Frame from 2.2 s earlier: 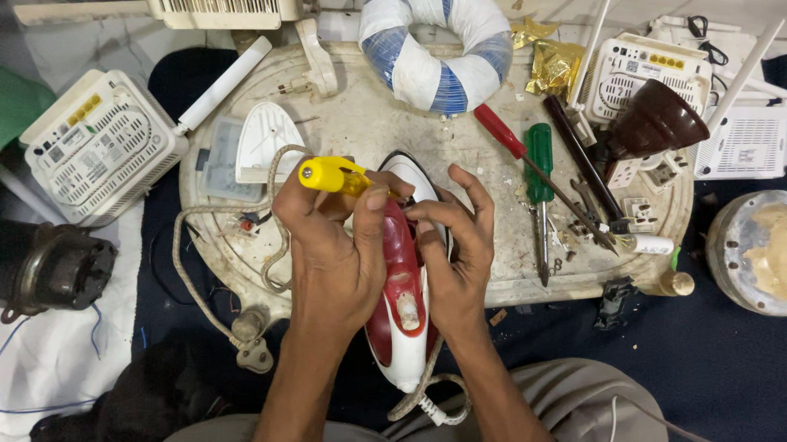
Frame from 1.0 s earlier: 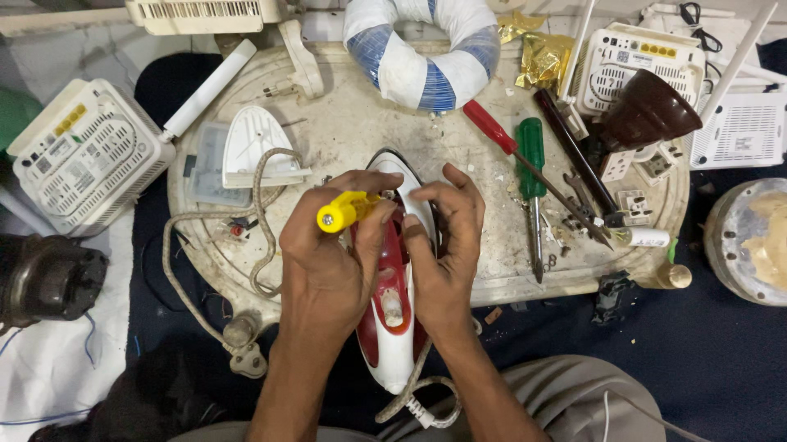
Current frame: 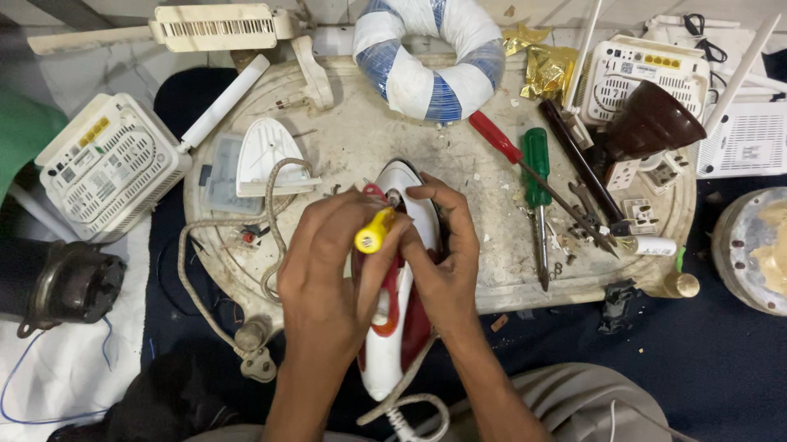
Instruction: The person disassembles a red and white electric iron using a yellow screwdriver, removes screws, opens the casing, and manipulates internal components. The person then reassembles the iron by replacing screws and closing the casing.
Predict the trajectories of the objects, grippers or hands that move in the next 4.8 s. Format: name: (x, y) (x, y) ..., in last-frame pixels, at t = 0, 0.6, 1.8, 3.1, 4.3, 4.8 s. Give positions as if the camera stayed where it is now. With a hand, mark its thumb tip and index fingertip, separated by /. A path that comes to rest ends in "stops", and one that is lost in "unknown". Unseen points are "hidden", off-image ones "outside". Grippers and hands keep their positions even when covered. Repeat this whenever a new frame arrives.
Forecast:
yellow screwdriver: (375, 231) (364, 262) (343, 279) hidden (366, 234) (369, 241)
red and white electric iron: (397, 280) (398, 284) (403, 297) (394, 298) (396, 297) (407, 299)
left hand: (401, 229)/(363, 202) (377, 267)/(363, 217) (381, 296)/(406, 221) (384, 254)/(385, 203) (379, 253)/(365, 204) (384, 260)/(375, 212)
right hand: (402, 228)/(414, 194) (399, 232)/(417, 203) (394, 235)/(412, 172) (399, 239)/(403, 179) (393, 233)/(412, 178) (387, 232)/(412, 180)

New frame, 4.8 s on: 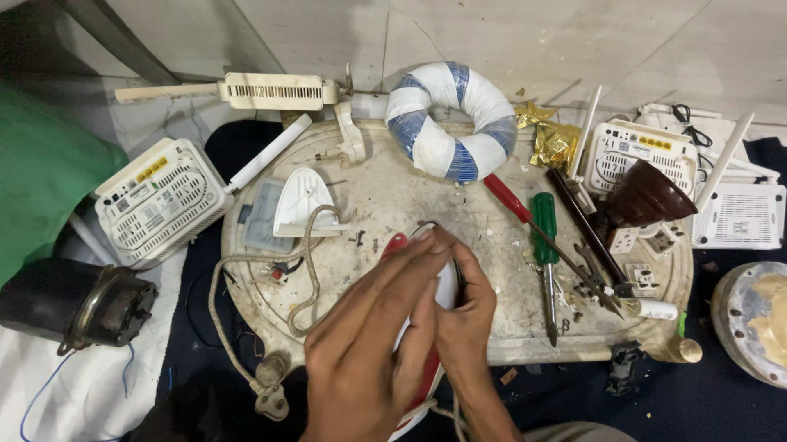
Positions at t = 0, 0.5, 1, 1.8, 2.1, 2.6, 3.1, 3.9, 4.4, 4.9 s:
yellow screwdriver: (422, 272) (424, 278) (405, 279) (408, 258) (404, 286) (405, 279) (413, 288) (410, 290) (399, 289) (393, 280)
red and white electric iron: (430, 334) (423, 337) (412, 341) (410, 330) (403, 325) (421, 328) (423, 329) (421, 321) (427, 316) (415, 327)
left hand: (430, 288)/(431, 249) (421, 293)/(429, 255) (410, 292)/(411, 253) (418, 287)/(416, 252) (415, 296)/(418, 265) (416, 288)/(416, 254) (430, 292)/(413, 268) (426, 305)/(431, 271) (413, 303)/(389, 278) (400, 298)/(381, 290)
right hand: (416, 274)/(438, 232) (413, 281)/(438, 233) (415, 279)/(440, 233) (413, 280)/(441, 232) (413, 280)/(442, 231) (423, 277)/(459, 235) (413, 282)/(460, 244) (421, 286)/(461, 249) (414, 278)/(452, 252) (411, 281)/(451, 248)

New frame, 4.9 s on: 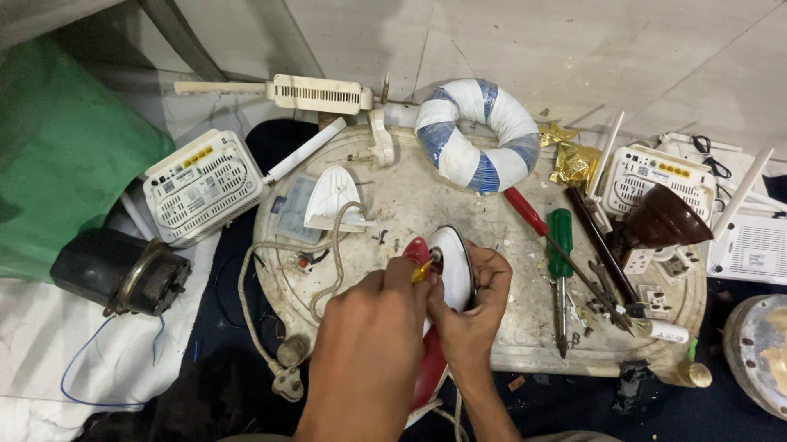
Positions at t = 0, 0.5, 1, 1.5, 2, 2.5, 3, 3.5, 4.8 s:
left hand: (427, 288)/(408, 282) (408, 313)/(404, 296) (408, 304)/(405, 275) (405, 300)/(397, 279) (412, 294)/(406, 271) (409, 301)/(412, 277) (404, 304)/(403, 277) (401, 301)/(397, 270) (399, 309)/(397, 280)
right hand: (431, 280)/(471, 251) (421, 286)/(465, 251) (421, 285)/(464, 254) (420, 281)/(465, 251) (426, 278)/(466, 250) (421, 282)/(464, 251) (417, 283)/(463, 252) (415, 282)/(460, 251) (420, 277)/(466, 247)

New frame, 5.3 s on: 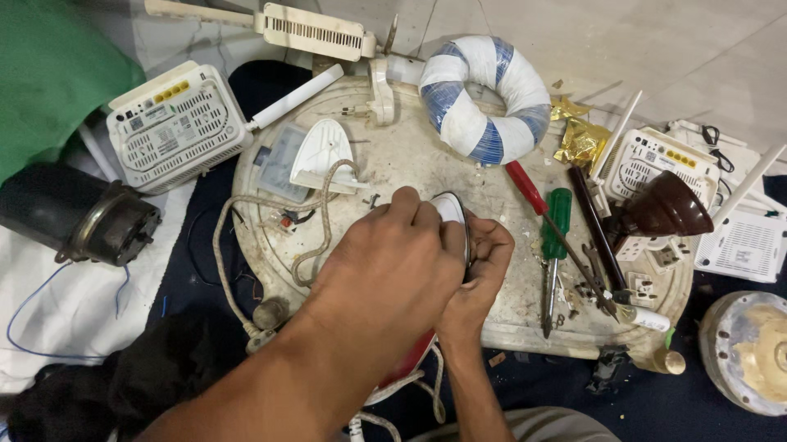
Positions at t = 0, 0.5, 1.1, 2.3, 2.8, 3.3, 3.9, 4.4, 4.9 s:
red and white electric iron: (428, 322) (447, 233) (452, 264) (427, 321) (412, 304) (417, 319) (419, 321) (426, 322) (412, 320)
left hand: (416, 282)/(421, 247) (410, 283)/(411, 246) (411, 274)/(397, 246) (411, 274)/(417, 240) (418, 247)/(391, 242) (411, 283)/(416, 258) (418, 270)/(420, 244) (411, 286)/(416, 251) (416, 262)/(420, 240)

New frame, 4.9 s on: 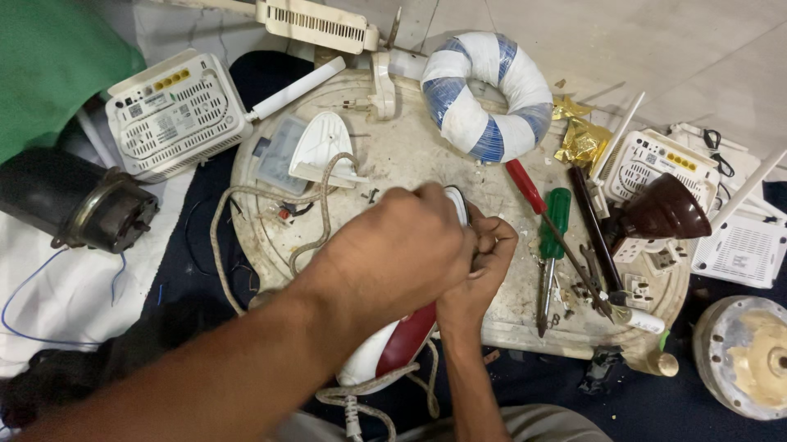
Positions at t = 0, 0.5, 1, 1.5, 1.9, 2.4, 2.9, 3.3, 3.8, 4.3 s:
red and white electric iron: (411, 314) (416, 300) (412, 303) (406, 298) (416, 312) (414, 311) (420, 307) (408, 320) (424, 312) (422, 335)
left hand: (417, 257)/(421, 234) (417, 259)/(417, 238) (432, 244)/(423, 231) (387, 267)/(392, 250) (436, 242)/(407, 244) (420, 259)/(424, 235) (421, 247)/(409, 245) (395, 263)/(385, 249) (414, 274)/(404, 260) (406, 279)/(416, 256)
right hand: (441, 236)/(479, 223) (424, 245)/(484, 219) (425, 243)/(478, 224) (423, 251)/(475, 236) (428, 234)/(476, 227) (430, 244)/(476, 238) (426, 240)/(474, 234) (432, 238)/(467, 240) (429, 240)/(474, 236) (443, 230)/(468, 240)

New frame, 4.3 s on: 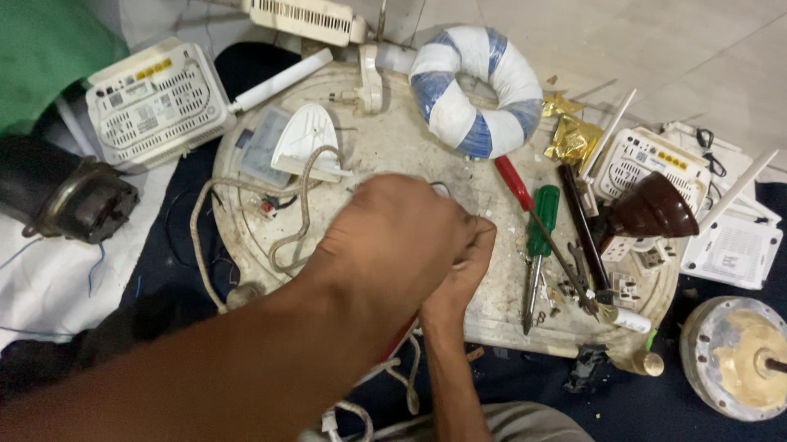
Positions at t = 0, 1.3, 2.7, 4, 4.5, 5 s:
red and white electric iron: (403, 334) (396, 298) (386, 291) (394, 320) (405, 309) (389, 298)
left hand: (385, 277)/(397, 253) (365, 286)/(387, 240) (386, 277)/(380, 250) (365, 300)/(383, 240) (362, 318)/(358, 282) (382, 292)/(375, 269)
right hand: (427, 227)/(452, 237) (414, 242)/(458, 238) (412, 242)/(452, 231) (417, 236)/(450, 233) (407, 236)/(455, 231) (400, 243)/(449, 231)

